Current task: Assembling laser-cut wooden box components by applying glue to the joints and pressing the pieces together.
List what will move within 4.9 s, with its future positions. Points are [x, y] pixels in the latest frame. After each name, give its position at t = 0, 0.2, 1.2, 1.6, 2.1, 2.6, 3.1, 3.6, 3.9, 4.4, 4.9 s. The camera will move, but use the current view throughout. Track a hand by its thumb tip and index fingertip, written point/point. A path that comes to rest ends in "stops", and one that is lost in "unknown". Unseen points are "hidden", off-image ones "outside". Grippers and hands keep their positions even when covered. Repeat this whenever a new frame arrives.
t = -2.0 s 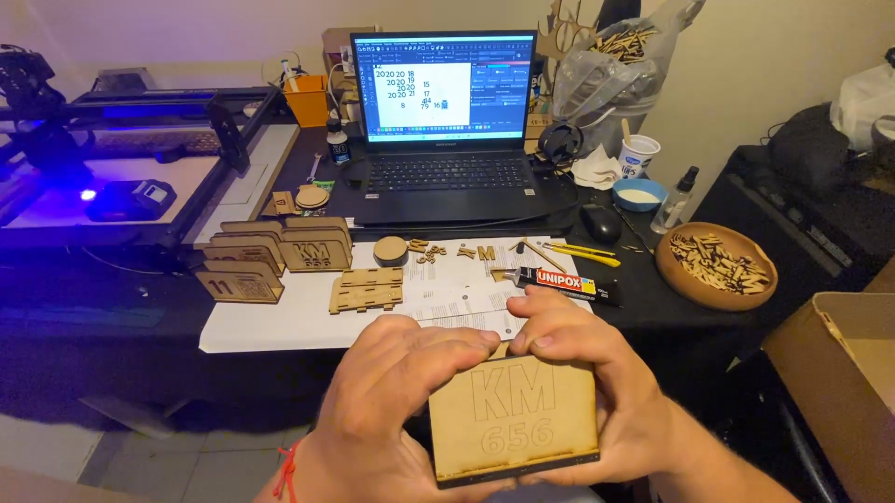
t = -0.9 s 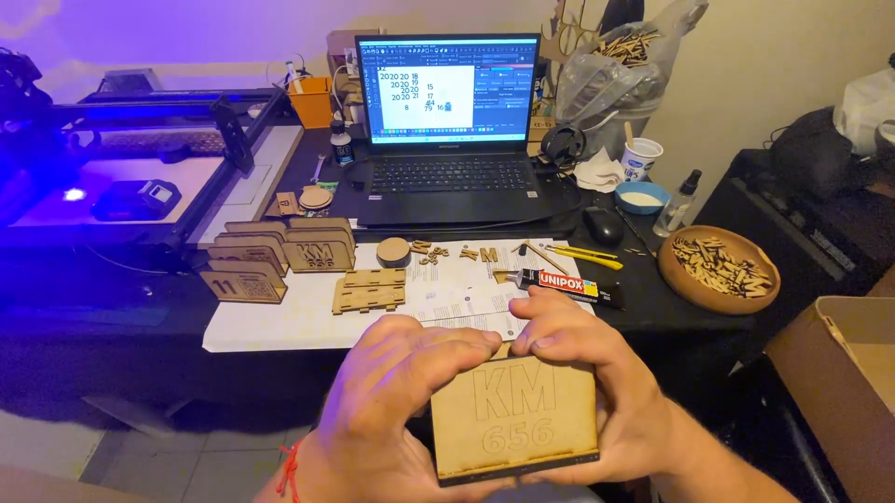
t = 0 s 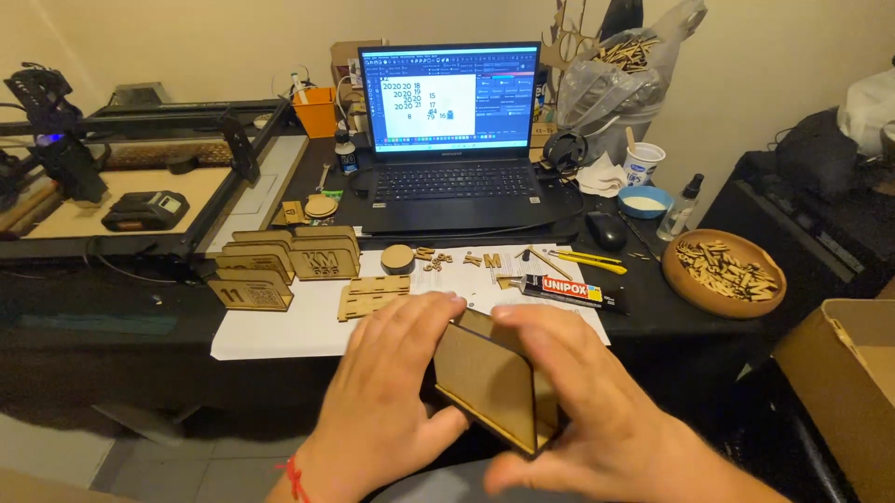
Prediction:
assembled wooden holder engraved KM 656: [496, 383] [495, 408] [503, 423] [503, 436] [501, 434] [515, 362] [507, 368] [487, 410] [510, 379] [532, 431] [476, 390]
left hand: [463, 402]/[459, 305] [486, 409]/[478, 319] [490, 423]/[476, 360] [479, 459]/[477, 368] [485, 458]/[480, 371] [446, 436]/[433, 424] [466, 449]/[430, 440] [487, 370]/[479, 362] [390, 350]/[402, 385] [500, 480]/[505, 370] [402, 405]/[459, 359]
right hand: [500, 492]/[529, 336] [504, 459]/[500, 312] [498, 457]/[496, 363] [497, 452]/[499, 355] [492, 470]/[496, 357] [524, 399]/[489, 321] [519, 388]/[485, 331] [488, 439]/[465, 360] [537, 429]/[501, 315] [526, 490]/[534, 360] [529, 398]/[509, 367]

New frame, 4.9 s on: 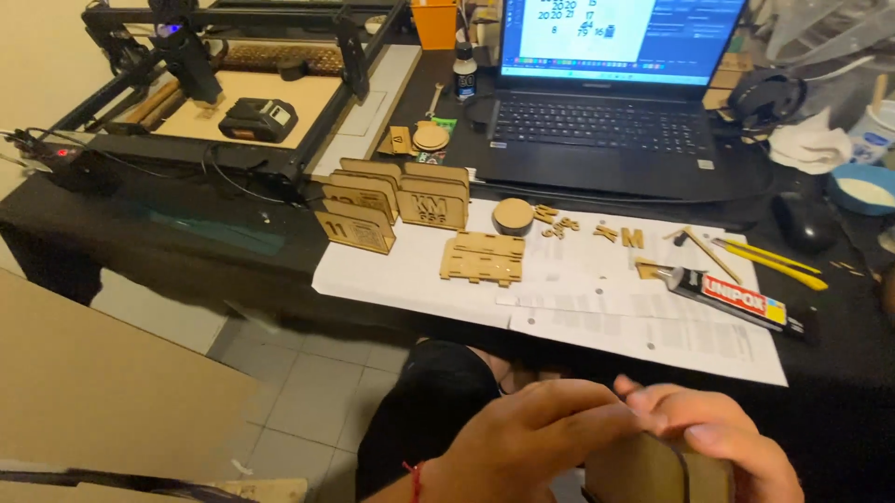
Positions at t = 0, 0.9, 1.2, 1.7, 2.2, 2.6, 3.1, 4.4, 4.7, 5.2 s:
assembled wooden holder engraved KM 656: [657, 472] [494, 322] [461, 292] [449, 277] [525, 271] [603, 301] [617, 290] [561, 270] [615, 298] [630, 305]
thick round wooden disc: [513, 217] [513, 217] [513, 217] [513, 217] [513, 217] [513, 217] [513, 217] [582, 222] [628, 251] [637, 260]
left hand: outside/[634, 416] [429, 222]/[438, 216] [390, 251]/[426, 250] [409, 248]/[425, 234] [488, 223]/[508, 218] [568, 322]/[606, 238] [608, 292]/[632, 246] [529, 252]/[560, 248] [568, 287]/[615, 255] [596, 295]/[627, 272]
right hand: [729, 496]/[696, 436] [488, 280]/[479, 282] [474, 272]/[459, 286] [456, 261]/[448, 248] [548, 267]/[538, 243] [682, 354]/[717, 284] [610, 208]/[598, 201] [616, 243]/[572, 214] [658, 272]/[616, 243] [661, 278]/[625, 247]

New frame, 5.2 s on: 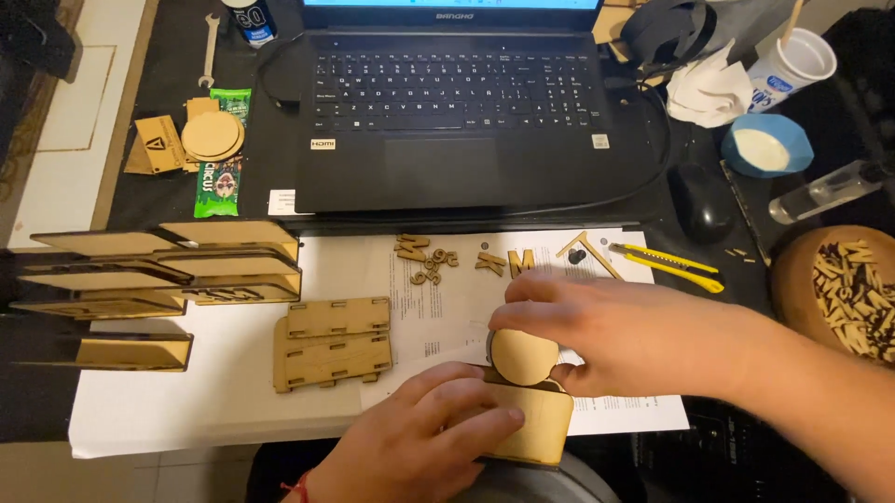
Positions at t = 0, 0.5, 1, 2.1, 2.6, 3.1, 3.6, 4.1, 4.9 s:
assembled wooden holder engraved KM 656: [520, 422] [500, 383] [485, 380] [486, 393] stops
thick round wooden disc: [523, 354] [492, 343] hidden hidden hidden hidden hidden hidden hidden
narrow slotted wooden plate: [336, 359] [336, 359] [336, 359] [392, 389] [363, 418] [351, 408] [417, 394] [449, 393] [450, 432]
thin wooden stick: [566, 300] [566, 300] [566, 300] [566, 300] [566, 300] [554, 295] [575, 274] [533, 412] [512, 454]
left hand: [475, 435]/[511, 416] [477, 425]/[484, 385] [482, 462]/[461, 360] [327, 441]/[299, 388] [312, 446]/[316, 379] [279, 414]/[310, 367] [349, 374]/[382, 337] [373, 404]/[395, 349] [335, 465]/[400, 368]
right hand: [555, 379]/[507, 337] [543, 368]/[484, 335] [517, 366]/[475, 314] [451, 405]/[444, 347] [541, 366]/[531, 333] [577, 299]/[578, 301] [596, 330]/[577, 323] [605, 432]/[567, 397] [598, 485]/[533, 435]

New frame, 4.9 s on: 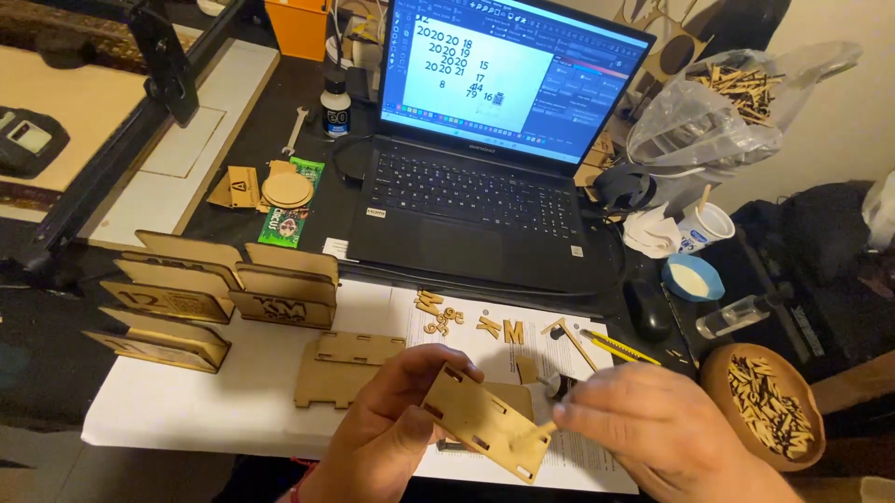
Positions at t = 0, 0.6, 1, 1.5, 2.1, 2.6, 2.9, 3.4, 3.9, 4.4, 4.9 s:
narrow slotted wooden plate: [485, 423] [493, 423] [495, 436] [494, 437] [496, 441] [494, 439] [493, 436] [468, 419] [496, 407] [523, 409] [518, 422]
thin wooden stick: [537, 433] [536, 425] [534, 429] [531, 466] [519, 451] [529, 478] [535, 487] [551, 470] [573, 425] [568, 426] [569, 432]
left hand: [425, 410]/[460, 364] [434, 422]/[466, 368] [434, 418]/[470, 369] [440, 416]/[475, 371] [438, 412]/[480, 372] [440, 404]/[483, 372] [437, 392]/[481, 363] [414, 380]/[448, 361] [464, 434]/[461, 361] [469, 415]/[479, 363] [465, 441]/[480, 376]
right hand: [602, 441]/[556, 415] [599, 437]/[557, 408] [598, 432]/[556, 409] [599, 475]/[551, 446] [570, 447]/[539, 422] [582, 472]/[549, 452] [587, 476]/[556, 459] [610, 483]/[576, 456] [636, 451]/[594, 420] [622, 442]/[591, 418] [604, 443]/[581, 422]

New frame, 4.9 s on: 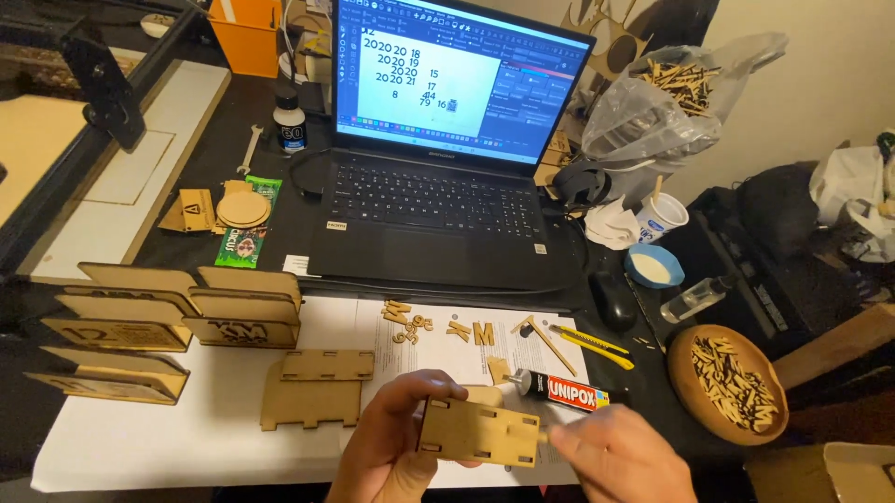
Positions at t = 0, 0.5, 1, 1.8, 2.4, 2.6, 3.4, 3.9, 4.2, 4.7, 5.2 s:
narrow slotted wooden plate: [480, 433] [469, 446] [451, 461] [446, 468] [463, 486] [474, 476] [489, 475] [499, 474] [488, 427] [491, 416] [489, 403]
thin wooden stick: [536, 436] [528, 449] [491, 457] outside [480, 470] [502, 477] [492, 486] [490, 460] [556, 430] [507, 413] [490, 421]
left hand: [427, 457]/[442, 388] [417, 449]/[441, 395] [393, 425]/[447, 393] [379, 430]/[434, 393] [412, 470]/[457, 418] [418, 473]/[449, 410] [440, 489]/[459, 418] [452, 487]/[467, 419] [459, 486]/[450, 407] [475, 486]/[447, 409] [480, 482]/[457, 397]
right hand: [570, 444]/[546, 426] [574, 462]/[548, 435] [510, 471]/[496, 447] outside/[532, 496] [542, 461]/[507, 444] [575, 488]/[535, 451] [552, 470]/[513, 453] [546, 449]/[513, 428] [594, 433]/[614, 452] [524, 416]/[561, 487] [509, 426]/[542, 489]

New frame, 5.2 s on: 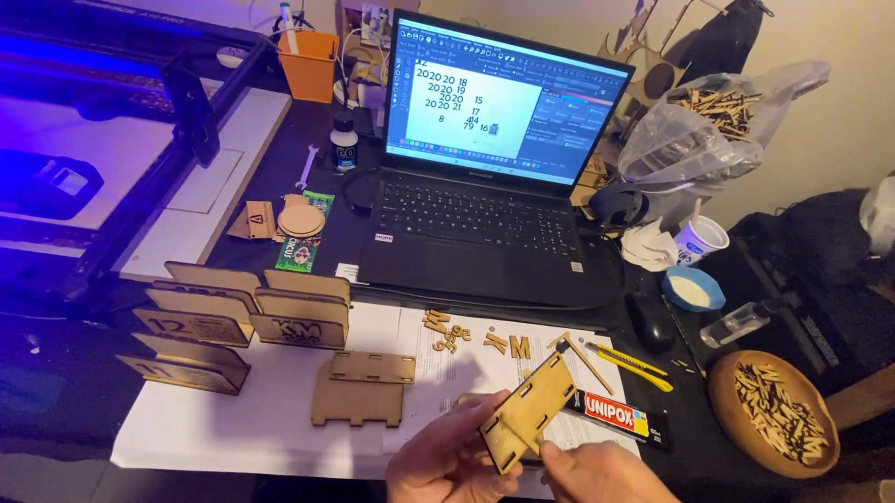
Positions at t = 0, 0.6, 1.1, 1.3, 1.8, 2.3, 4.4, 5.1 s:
narrow slotted wooden plate: [529, 412] [529, 414] [527, 418] [522, 421] [526, 421] [523, 419] [510, 424] [506, 425]
thin wooden stick: [523, 436] [528, 433] [517, 467] [532, 446] [529, 470] [541, 456] [529, 461] [504, 445]
left hand: [519, 489]/[497, 404] [518, 485]/[491, 409] [511, 487]/[485, 412] [509, 491]/[484, 413] [514, 492]/[485, 419] [517, 494]/[487, 418] [507, 494]/[468, 437] [506, 496]/[464, 435]
right hand: [542, 442]/outside [545, 446]/[585, 499] [553, 495]/[557, 490] [559, 468]/[579, 492] [547, 465]/outside [572, 482]/[560, 452] [522, 475]/outside [532, 467]/[523, 460]

